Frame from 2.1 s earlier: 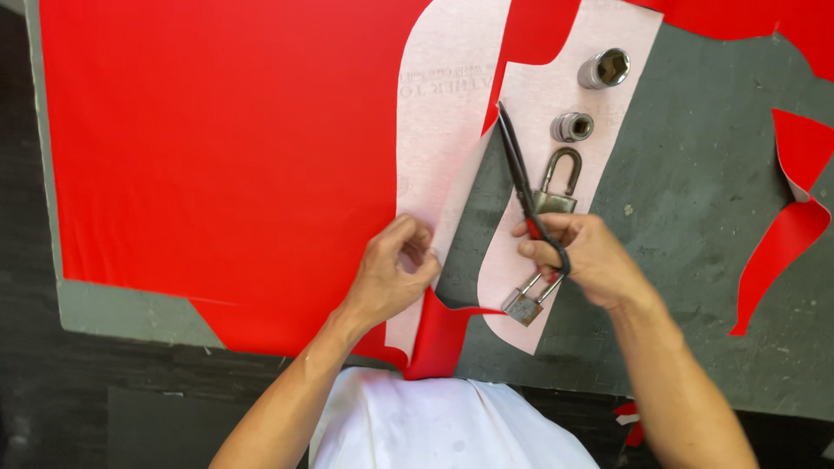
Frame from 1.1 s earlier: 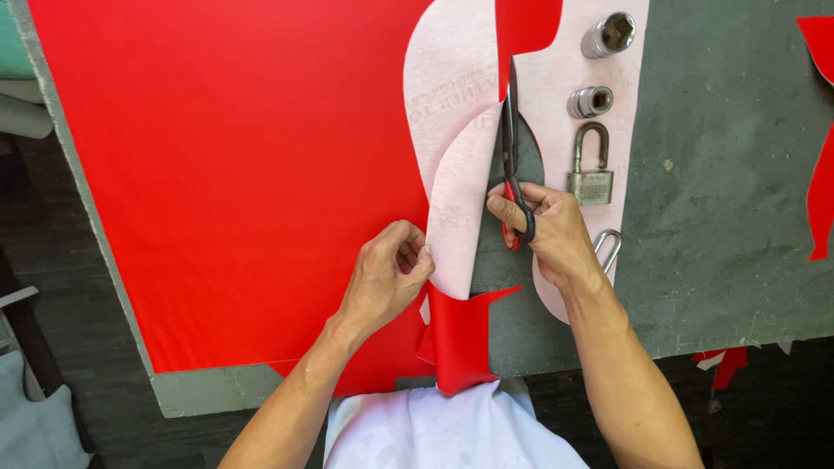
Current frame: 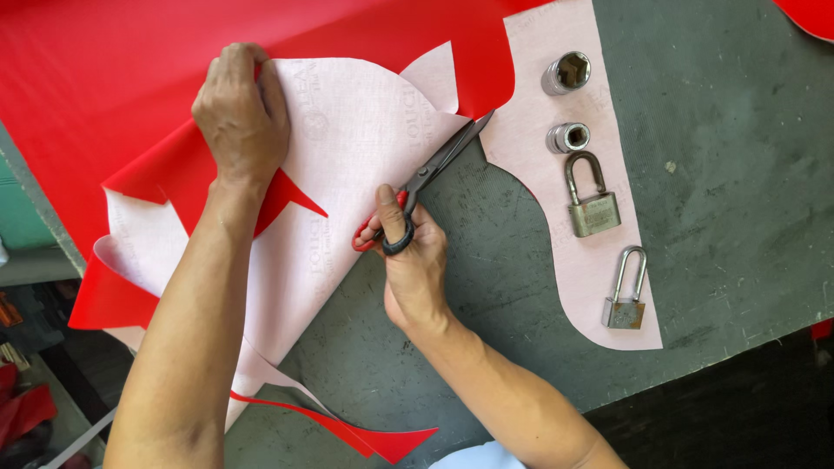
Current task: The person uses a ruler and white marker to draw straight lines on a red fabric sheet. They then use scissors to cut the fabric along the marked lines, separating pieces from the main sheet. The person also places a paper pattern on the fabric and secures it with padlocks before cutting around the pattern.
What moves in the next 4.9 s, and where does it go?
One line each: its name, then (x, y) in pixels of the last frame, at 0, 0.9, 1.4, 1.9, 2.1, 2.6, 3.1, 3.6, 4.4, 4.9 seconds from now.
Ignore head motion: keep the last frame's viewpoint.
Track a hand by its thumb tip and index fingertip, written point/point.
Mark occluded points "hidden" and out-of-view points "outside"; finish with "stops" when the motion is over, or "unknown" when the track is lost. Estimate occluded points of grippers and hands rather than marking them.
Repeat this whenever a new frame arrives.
red and black scissors: (420, 184) (406, 171) (404, 165) (409, 161) (414, 160) (434, 160) (458, 172) (497, 181) (542, 161) (551, 143)
large red fabric sheet: (287, 143) (298, 130) (302, 130) (301, 130) (303, 129) (308, 130) (312, 133) (311, 133) (305, 135) (306, 139)
right hand: (388, 193)/(382, 219) (375, 172)/(365, 207) (370, 166)/(356, 202) (382, 161)/(365, 200) (387, 161)/(371, 199) (406, 162)/(395, 204) (422, 188)/(419, 210) (465, 214)/(467, 224) (521, 200)/(529, 204) (528, 180)/(540, 184)

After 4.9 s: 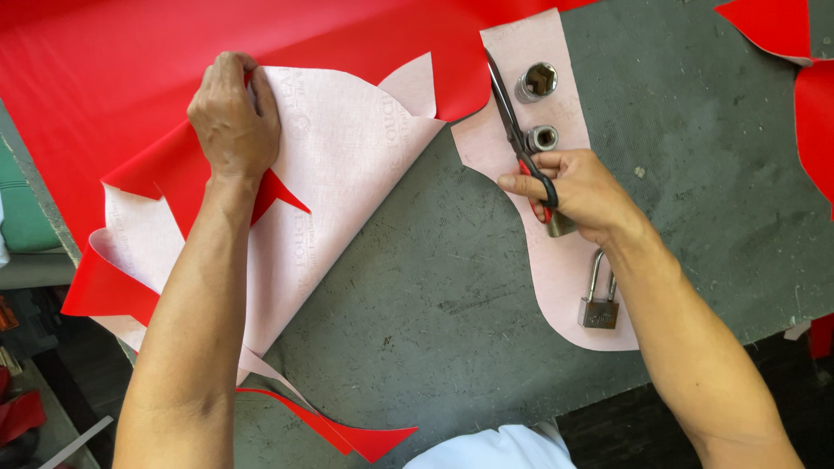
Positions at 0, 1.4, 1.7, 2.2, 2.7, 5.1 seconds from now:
red and black scissors: (521, 149) (672, 141) (795, 39) outside stops
large red fabric sheet: (292, 141) (701, 352) stops
pink and red pattern piece: (547, 137) (547, 137) (603, 200) (576, 191) (569, 195) (565, 246)
small long-shackle padlock: (599, 298) (599, 298) (599, 298) (599, 298) (563, 314) (470, 260)
large metal socket: (537, 82) (537, 82) (537, 82) (537, 82) (572, 80) (778, 110)
small metal socket: (542, 139) (542, 139) (542, 139) (542, 139) (578, 124) (502, 305)
left hand: (252, 61)/(254, 65) (550, 344)/(513, 324) (558, 335)/(516, 326) (576, 325)/(567, 331) (533, 344)/(523, 354) (499, 298)/(475, 292)
right hand: (504, 184)/(517, 189) (669, 194)/(671, 134) (771, 91)/(780, 23) (533, 44)/(524, 2) (569, 57)/(566, 34) unknown

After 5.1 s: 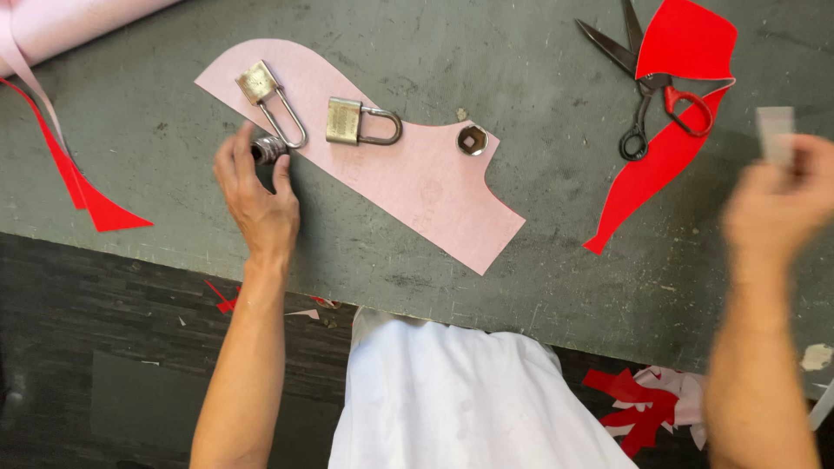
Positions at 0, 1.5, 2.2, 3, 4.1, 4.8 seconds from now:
pink and red pattern piece: (378, 156) (336, 114) (331, 114) (334, 117) (330, 122) (329, 122)
white marker: hidden (462, 196) (440, 166) (470, 219) (458, 212) (460, 212)
left hand: (287, 159)/(255, 127) (371, 171)/(366, 161) (404, 185)/(414, 156) (408, 195)/(431, 166) stops

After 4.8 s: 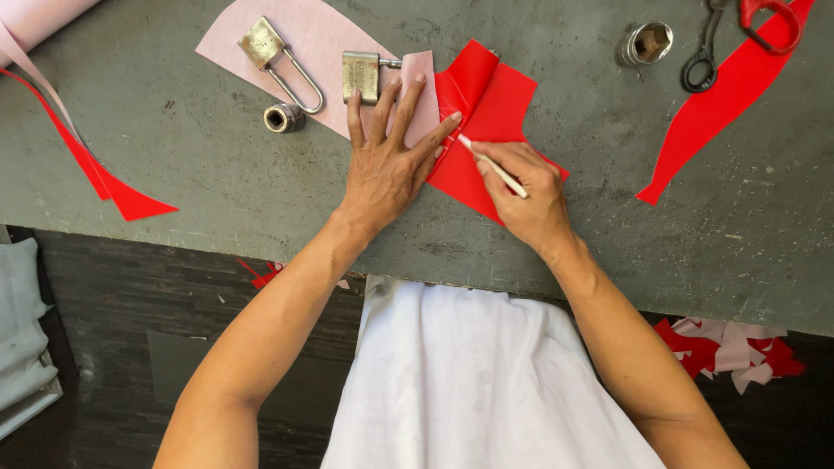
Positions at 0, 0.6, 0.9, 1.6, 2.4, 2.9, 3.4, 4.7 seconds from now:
pink and red pattern piece: (341, 78) (342, 77) (341, 78) (341, 75) (380, 102) stops
white marker: (494, 167) (497, 162) (501, 162) (501, 163) (565, 203) (546, 203) (544, 203) (551, 192)
left hand: (436, 151)/(457, 115) (437, 150)/(456, 114) (437, 151)/(453, 110) (436, 143)/(426, 88) (468, 161)/(461, 130) (475, 176)/(499, 148) (479, 182)/(504, 150) (480, 182)/(504, 149)
right hand: (481, 166)/(475, 146) (481, 160)/(476, 142) (490, 158)/(484, 141) (485, 159)/(478, 142) (551, 198)/(546, 178) (533, 198)/(533, 178) (531, 198)/(526, 180) (539, 187)/(535, 171)

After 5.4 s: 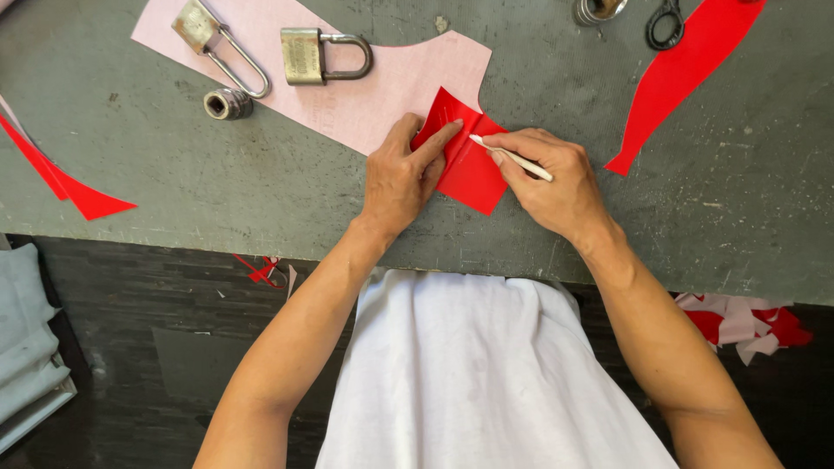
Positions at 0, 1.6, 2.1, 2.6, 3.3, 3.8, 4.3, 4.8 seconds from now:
pink and red pattern piece: (332, 85) hidden (256, 65) stops
white marker: (512, 158) hidden hidden (821, 307) (760, 368) (728, 356) (727, 353) (725, 350)
long metal ruler: hidden hidden outside outside (562, 212) (526, 234) (521, 226) (522, 224)
right hand: (500, 157)/(491, 139) outside outside outside (724, 340)/(718, 354) (688, 340)/(692, 364) (686, 336)/(695, 354) (685, 337)/(691, 346)

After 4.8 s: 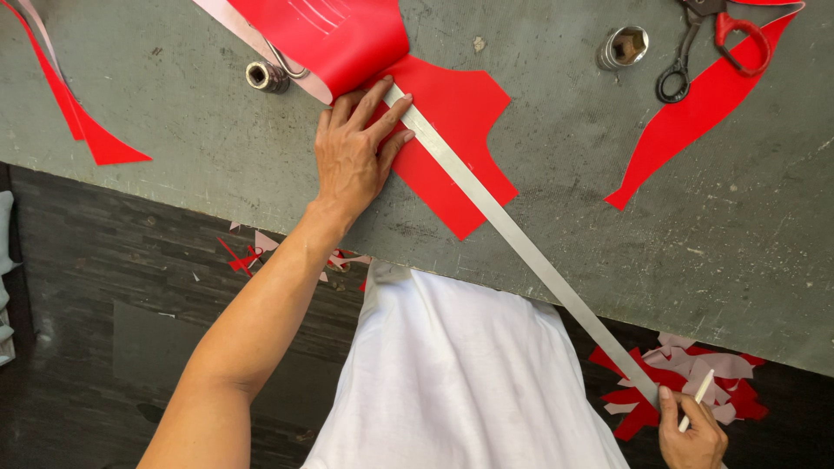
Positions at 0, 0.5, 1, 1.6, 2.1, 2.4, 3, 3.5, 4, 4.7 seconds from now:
white marker: (696, 400) (738, 358) (538, 232) (537, 234) (538, 227) (511, 199) (465, 144) (486, 190) (450, 184) (616, 299)
long metal ruler: (524, 245) (532, 256) (510, 234) (508, 231) (509, 234) (510, 237) (517, 244) (522, 253) (528, 256) (549, 284)
left hand: (410, 136)/(407, 98) (410, 135)/(407, 97) (383, 122)/(394, 80) (383, 126)/(393, 95) (384, 126)/(393, 96) (400, 126)/(393, 95) (414, 134)/(397, 95) (412, 131)/(396, 96) (381, 131)/(398, 96) (411, 142)/(405, 92)
right hand: (660, 383)/(665, 393) (710, 349)/(750, 332) (517, 248)/(515, 225) (514, 251)/(514, 227) (513, 243)/(514, 214) (505, 208)/(499, 178) (463, 150)/(452, 130) (478, 191)/(467, 171) (446, 187)/(439, 165) (590, 302)/(591, 277)

